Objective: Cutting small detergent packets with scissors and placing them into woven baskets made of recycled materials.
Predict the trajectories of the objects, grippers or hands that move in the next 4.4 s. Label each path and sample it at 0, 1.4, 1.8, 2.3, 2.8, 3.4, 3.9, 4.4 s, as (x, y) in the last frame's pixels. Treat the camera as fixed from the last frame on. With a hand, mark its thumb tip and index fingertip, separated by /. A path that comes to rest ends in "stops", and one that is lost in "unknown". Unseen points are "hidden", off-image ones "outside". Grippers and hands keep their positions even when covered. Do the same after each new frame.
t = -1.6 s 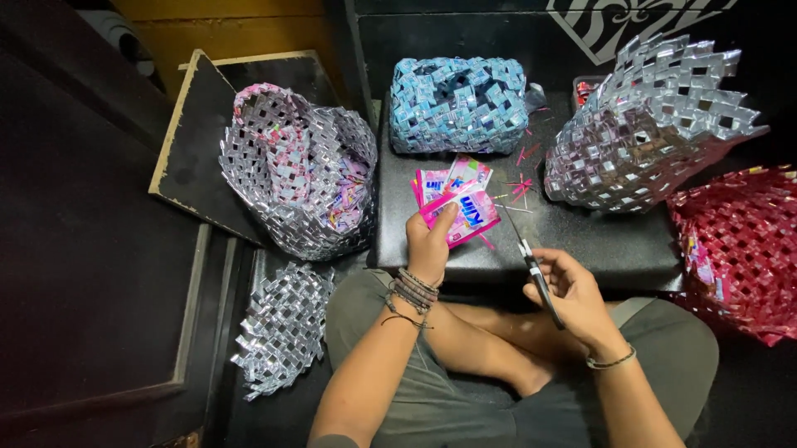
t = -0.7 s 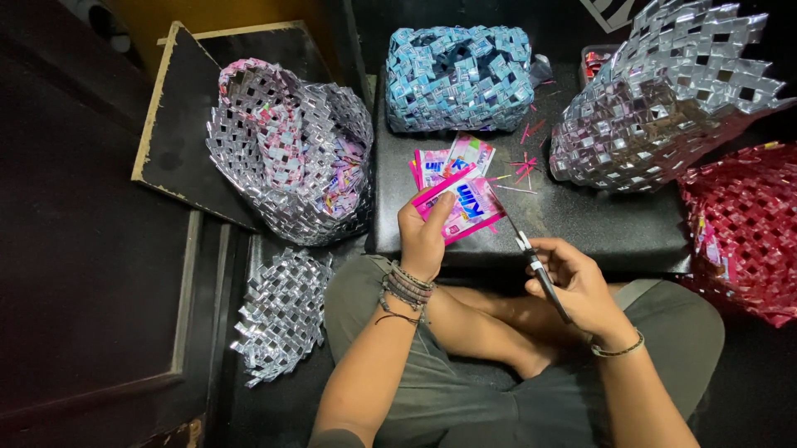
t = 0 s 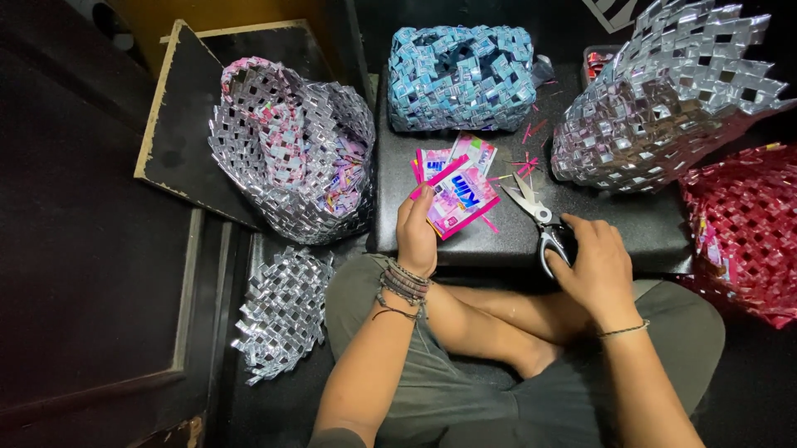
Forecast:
pink Klin detergent packet: (456, 197) (457, 197) (457, 197) (458, 197) (462, 200) (466, 203) (472, 208) (477, 210)
scissors with black and white handles: (544, 219) (530, 248) (529, 247) (532, 249) (535, 248) (534, 246) (538, 244) (541, 246)
left hand: (424, 192)/(438, 187) (451, 198)/(447, 190) (453, 198)/(448, 190) (453, 200)/(449, 193) (459, 201)/(454, 196) (463, 203)/(459, 198) (470, 207)/(467, 202) (475, 209)/(471, 202)
right hand: (548, 259)/(567, 219) (521, 280)/(527, 237) (521, 281)/(526, 239) (521, 277)/(526, 240) (522, 276)/(529, 239) (523, 273)/(530, 237) (524, 271)/(530, 236) (524, 266)/(531, 234)

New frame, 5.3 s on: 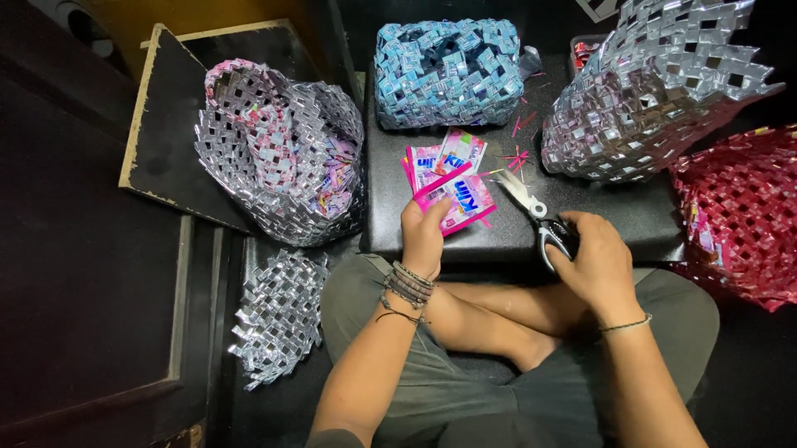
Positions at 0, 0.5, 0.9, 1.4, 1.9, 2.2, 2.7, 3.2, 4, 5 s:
pink Klin detergent packet: (456, 199) (485, 233) (484, 219) (476, 215) (482, 213) (472, 209) (465, 200) (457, 197) (462, 204) (466, 208)
scissors with black and white handles: (540, 218) (542, 217) (542, 217) (542, 217) (542, 217) (542, 217) (543, 228) (538, 243) (529, 253) (532, 252)
left hand: (445, 201)/(445, 192) (487, 233)/(481, 220) (472, 211)/(464, 210) (487, 208)/(479, 209) (480, 211)/(458, 183) (468, 202)/(466, 210) (461, 199)/(456, 196) (455, 198)/(449, 196) (466, 197)/(458, 215) (470, 202)/(464, 216)
right hand: (549, 251)/(566, 217) (501, 234)/(498, 213) (506, 213)/(510, 215) (468, 236)/(489, 199) (502, 212)/(506, 173) (544, 221)/(552, 195) (549, 263)/(564, 223) (535, 271)/(547, 229) (524, 278)/(526, 243) (522, 276)/(525, 246)

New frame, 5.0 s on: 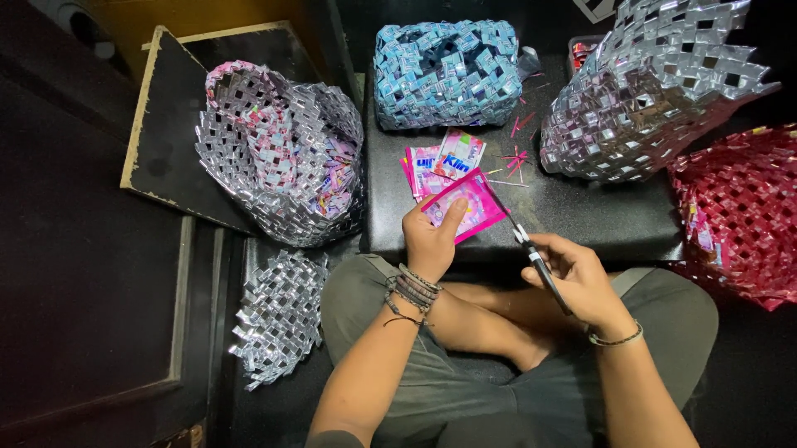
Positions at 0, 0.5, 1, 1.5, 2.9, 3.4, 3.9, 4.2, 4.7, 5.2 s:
pink Klin detergent packet: (464, 207) (469, 208) (473, 209) (477, 212) (472, 203) (491, 205) (487, 213) (483, 221) (476, 215) (477, 213)
scissors with black and white handles: (530, 250) (533, 249) (533, 247) (534, 249) (558, 223) stops
left hand: (468, 200)/(463, 215) (473, 203)/(466, 218) (475, 204)/(470, 217) (481, 206)/(474, 219) (466, 208)/(465, 203) (482, 214)/(466, 182) (469, 206)/(466, 199) (452, 211)/(464, 206) (472, 205)/(472, 214) (472, 205)/(474, 211)
right hand: (521, 275)/(523, 244) (522, 274)/(525, 242) (522, 271)/(524, 239) (520, 267)/(522, 236) (499, 216)/(515, 196) (494, 196)/(490, 204) (489, 209)/(488, 209) (495, 208)/(487, 212) (498, 218)/(477, 224) (490, 196)/(484, 204)

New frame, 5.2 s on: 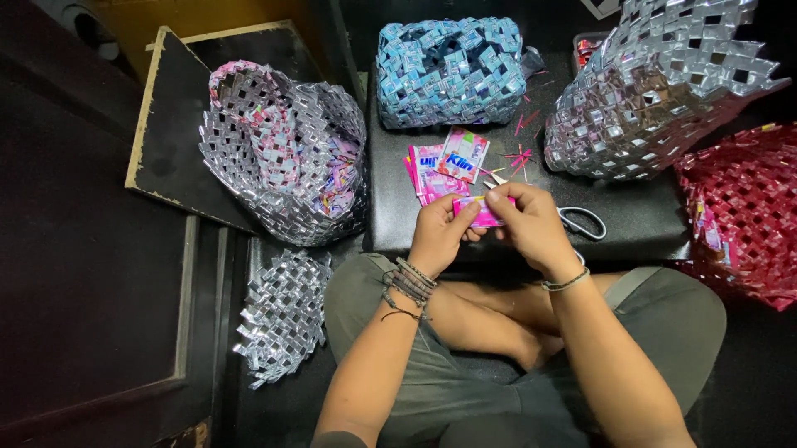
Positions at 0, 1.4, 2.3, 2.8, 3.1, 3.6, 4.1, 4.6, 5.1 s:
left hand: (475, 203)/(478, 209) (473, 207)/(475, 206) (459, 190)/(467, 207) (446, 189)/(462, 208) (486, 211)/(474, 193) (475, 201)/(476, 207) (482, 207)/(477, 200) (480, 206)/(480, 220) (481, 205)/(481, 230)
right hand: (493, 194)/(487, 203) (480, 198)/(481, 197) (498, 185)/(491, 198) (486, 216)/(477, 202) (487, 211)/(490, 216) (492, 202)/(497, 210) (497, 197)/(498, 209) (485, 200)/(490, 211) (494, 199)/(485, 231)

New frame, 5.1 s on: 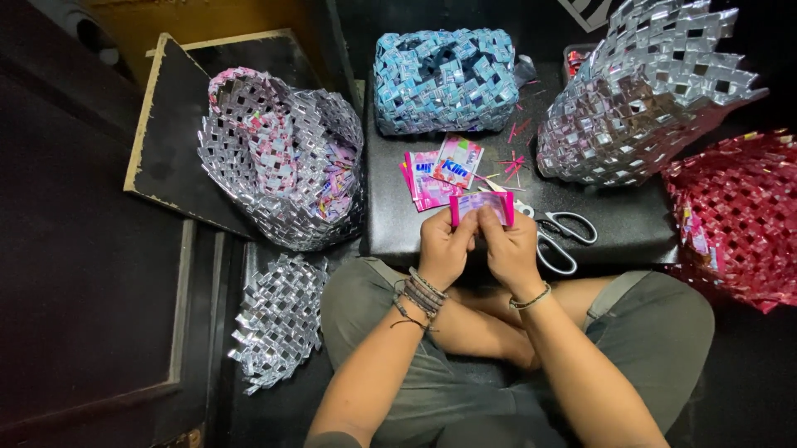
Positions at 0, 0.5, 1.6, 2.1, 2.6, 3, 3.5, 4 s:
pink Klin detergent packet: (482, 208) (486, 208) (473, 199) (486, 200) (481, 206) (483, 202) (468, 191) (448, 154)
left hand: (475, 211)/(475, 235) (461, 209)/(477, 236) (448, 201)/(469, 223) (475, 216)/(469, 224) (458, 208)/(457, 229) (456, 210)/(453, 231) (445, 202)/(448, 215) (431, 171)/(438, 164)
right hand: (487, 205)/(479, 237) (512, 198)/(491, 237) (514, 202)/(491, 217) (465, 214)/(507, 166) (494, 218)/(522, 165) (531, 202)/(525, 181) (559, 256)/(560, 218) (541, 262)/(542, 220)

